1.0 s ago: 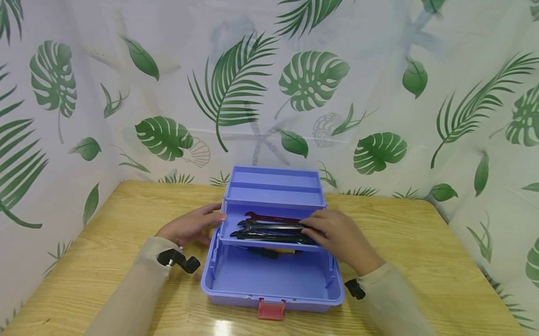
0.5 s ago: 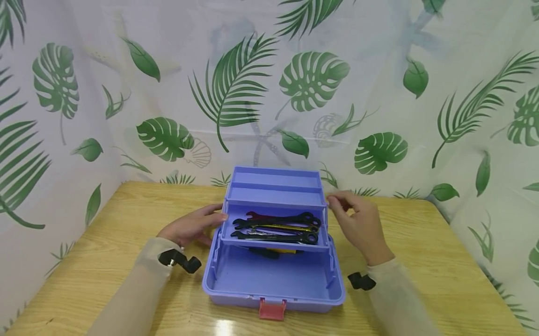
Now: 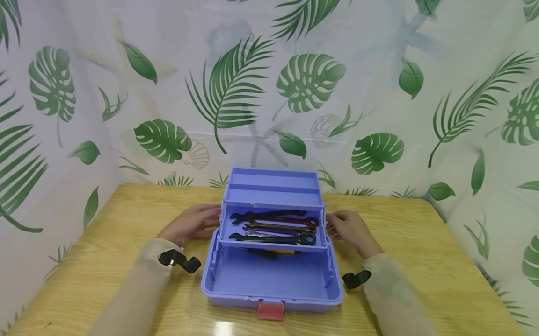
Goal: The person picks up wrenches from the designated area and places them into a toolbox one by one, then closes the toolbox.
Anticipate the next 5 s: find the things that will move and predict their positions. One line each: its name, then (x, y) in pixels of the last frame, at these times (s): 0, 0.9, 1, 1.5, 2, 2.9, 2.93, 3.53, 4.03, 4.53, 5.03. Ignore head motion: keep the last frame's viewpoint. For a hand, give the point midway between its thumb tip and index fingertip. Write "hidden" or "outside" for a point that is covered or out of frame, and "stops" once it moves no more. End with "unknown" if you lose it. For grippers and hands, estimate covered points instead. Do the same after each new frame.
purple toolbox with white lid: (273, 245) (273, 245) (273, 246) (273, 242) (278, 229) (288, 225) (290, 224) (294, 217) stops
left hand: (237, 205) (238, 206) (238, 205) (237, 196) (230, 183) (253, 199) (254, 200) (263, 210) (276, 217) stops
right hand: (330, 213) (324, 213) (324, 214) (328, 207) (337, 193) (343, 198) (343, 199) (345, 207) (322, 236) (306, 260) (310, 239)

